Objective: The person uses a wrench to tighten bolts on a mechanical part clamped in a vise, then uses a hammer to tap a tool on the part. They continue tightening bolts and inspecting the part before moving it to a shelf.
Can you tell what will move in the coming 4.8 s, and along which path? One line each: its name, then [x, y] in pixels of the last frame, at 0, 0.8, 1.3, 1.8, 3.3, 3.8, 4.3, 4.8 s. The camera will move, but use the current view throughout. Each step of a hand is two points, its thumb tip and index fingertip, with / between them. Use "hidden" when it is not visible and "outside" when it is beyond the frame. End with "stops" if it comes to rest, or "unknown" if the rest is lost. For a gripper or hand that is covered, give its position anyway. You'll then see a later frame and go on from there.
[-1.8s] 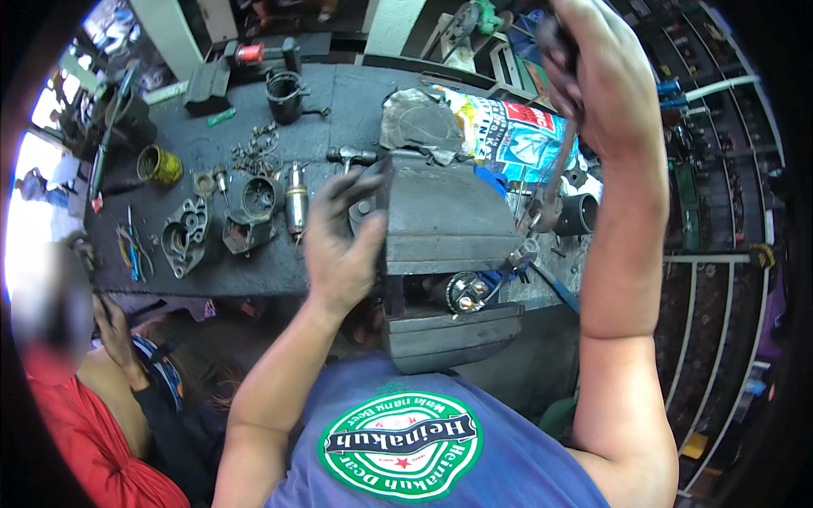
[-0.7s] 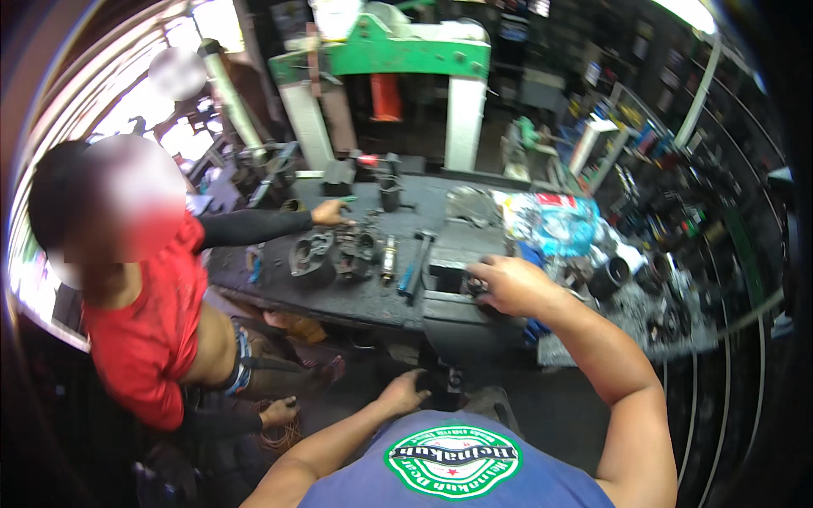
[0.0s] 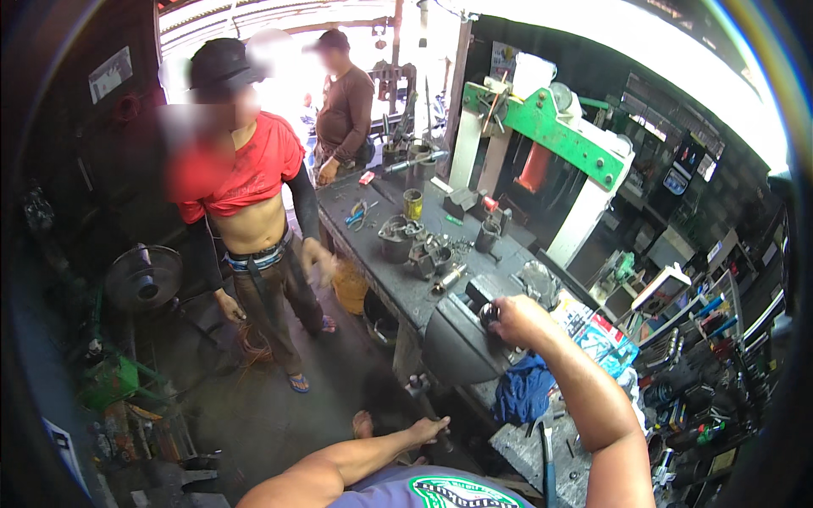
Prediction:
steel vise handle: [431, 414] [412, 339] [443, 435] [379, 350] [388, 328] [391, 324] [403, 336] hidden
left hand: [446, 416]/[444, 427] [394, 356]/[447, 360] [431, 448]/[436, 438] [376, 339]/[384, 331] [403, 334]/[393, 334] [369, 232]/[370, 260] [386, 268]/[386, 286] [445, 288]/[436, 279]
right hand: [493, 327]/[498, 318] [491, 325]/[493, 311] [482, 323]/[501, 324] [482, 322]/[500, 323] [467, 303]/[466, 303] [467, 295]/[463, 293] [466, 301]/[463, 304] [495, 387]/[509, 386]

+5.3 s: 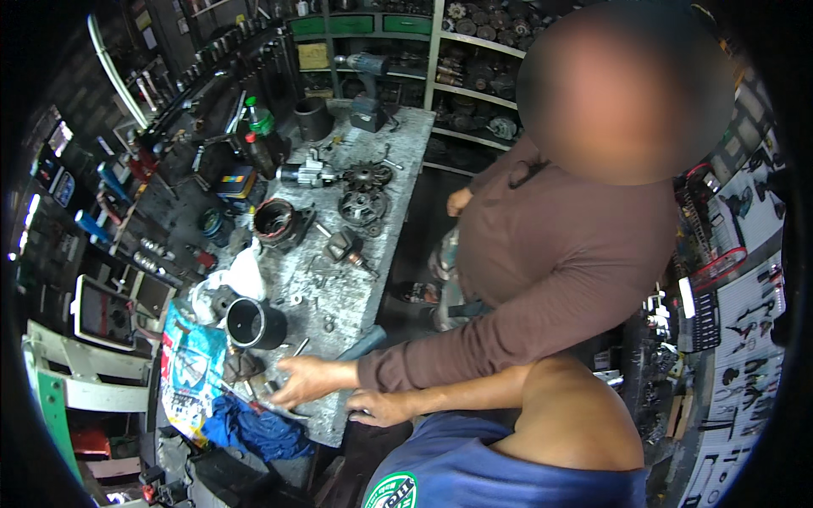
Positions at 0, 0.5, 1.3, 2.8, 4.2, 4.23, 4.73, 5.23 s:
right hand: [352, 424]/[350, 415] [336, 446]/[330, 441] outside [360, 480]/[355, 471] [413, 486]/[408, 477] [413, 487]/[408, 478] [407, 479]/[404, 468] [412, 485]/[409, 475]

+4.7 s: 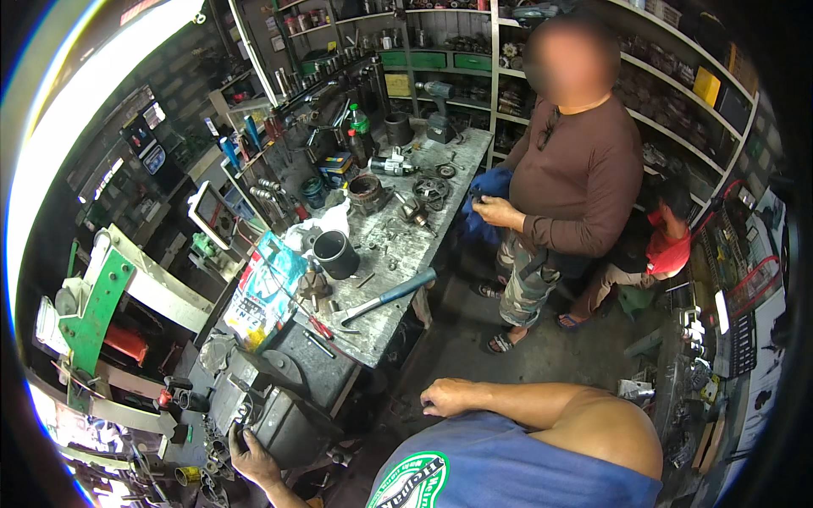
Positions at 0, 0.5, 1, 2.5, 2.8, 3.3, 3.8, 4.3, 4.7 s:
bent metal socket wrench with pry tip: hidden hidden hidden [439, 324] [433, 343] [430, 340] [394, 346] [218, 358] [188, 360]
left hand: [245, 432]/[234, 425] [244, 431]/[235, 425] [245, 431]/[235, 424] [386, 401]/[367, 380] [389, 393]/[384, 386] [406, 417]/[392, 410] [386, 433]/[377, 429] [214, 472]/[214, 464] [210, 412]/[206, 401]
right hand: [425, 414]/[426, 406] [428, 423]/[428, 416] [432, 423]/[432, 416] [484, 250]/[469, 251] [465, 275]/[455, 278] [468, 261]/[428, 272] [403, 259]/[371, 276] [181, 294]/[171, 285] [153, 300]/[154, 316]

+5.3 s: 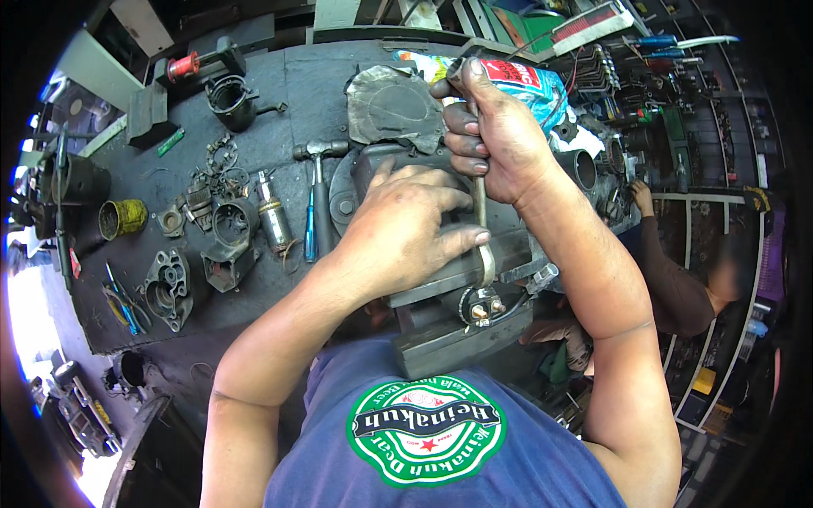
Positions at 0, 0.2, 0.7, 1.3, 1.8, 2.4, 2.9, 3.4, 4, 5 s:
bent metal socket wrench with pry tip: [479, 188] [480, 190] [485, 187] [485, 188] [485, 187] [496, 196] [481, 195] [498, 186] [490, 195] [460, 193]
left hand: [476, 239]/[462, 206] [487, 232]/[462, 203] [497, 211]/[470, 206] [491, 217]/[468, 194] [493, 220]/[468, 190] [496, 231]/[465, 194] [496, 236]/[474, 205] [495, 226]/[469, 203] [492, 241]/[472, 210] [475, 237]/[445, 216]
right hand: [470, 60]/[437, 98] [473, 66]/[445, 100] [482, 59]/[462, 99] [471, 70]/[453, 106] [465, 70]/[453, 108] [503, 47]/[473, 94] [487, 47]/[465, 96] [495, 49]/[475, 90] [509, 47]/[484, 93] [423, 64]/[417, 110]

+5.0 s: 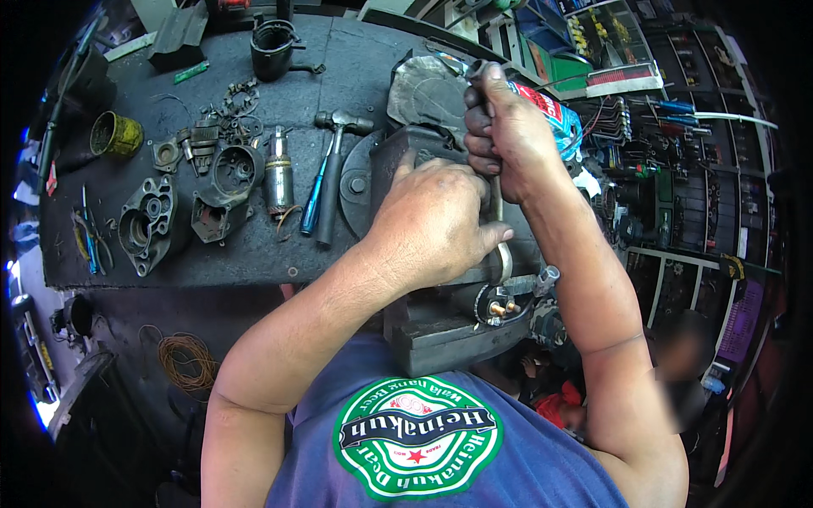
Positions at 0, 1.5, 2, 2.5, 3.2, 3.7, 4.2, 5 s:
bent metal socket wrench with pry tip: [495, 190] [528, 206] [489, 187] [500, 195] [500, 204] [481, 203] [454, 207] [470, 209]
left hand: [498, 236]/[470, 211] [507, 248]/[496, 213] [488, 246]/[459, 200] [491, 248]/[454, 190] [491, 252]/[461, 171] [490, 247]/[418, 147] [488, 254]/[409, 146] [494, 263]/[414, 150]
right hand: [495, 64]/[475, 103] [583, 60]/[530, 93] [480, 49]/[454, 98] [508, 37]/[470, 84] [528, 41]/[474, 90] [449, 32]/[424, 98] [404, 51]/[395, 114] [452, 38]/[418, 105]

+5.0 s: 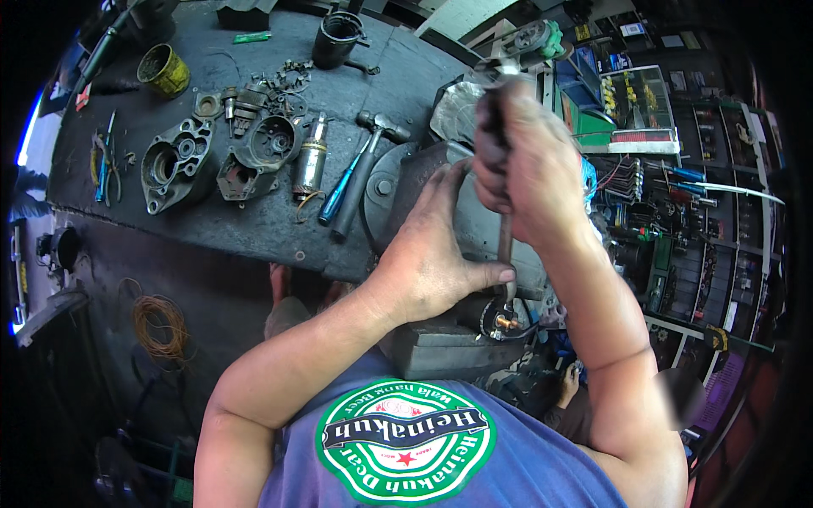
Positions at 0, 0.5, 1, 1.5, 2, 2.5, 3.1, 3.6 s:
bent metal socket wrench with pry tip: [506, 216] [530, 232] [526, 215] [539, 223] [497, 216] [466, 225] stops
left hand: [507, 279]/[453, 162] [504, 282]/[457, 165] [492, 270]/[456, 169] [498, 284]/[465, 176] [503, 277]/[435, 168] [494, 283]/[448, 183] [495, 284]/[441, 197] [498, 287]/[441, 198]
right hand: [524, 68]/[479, 117] [562, 79]/[509, 117] [553, 83]/[515, 122] [598, 92]/[540, 122] [484, 67]/[463, 121] [419, 83]/[410, 136] [386, 100]/[391, 155] [392, 91]/[395, 148]

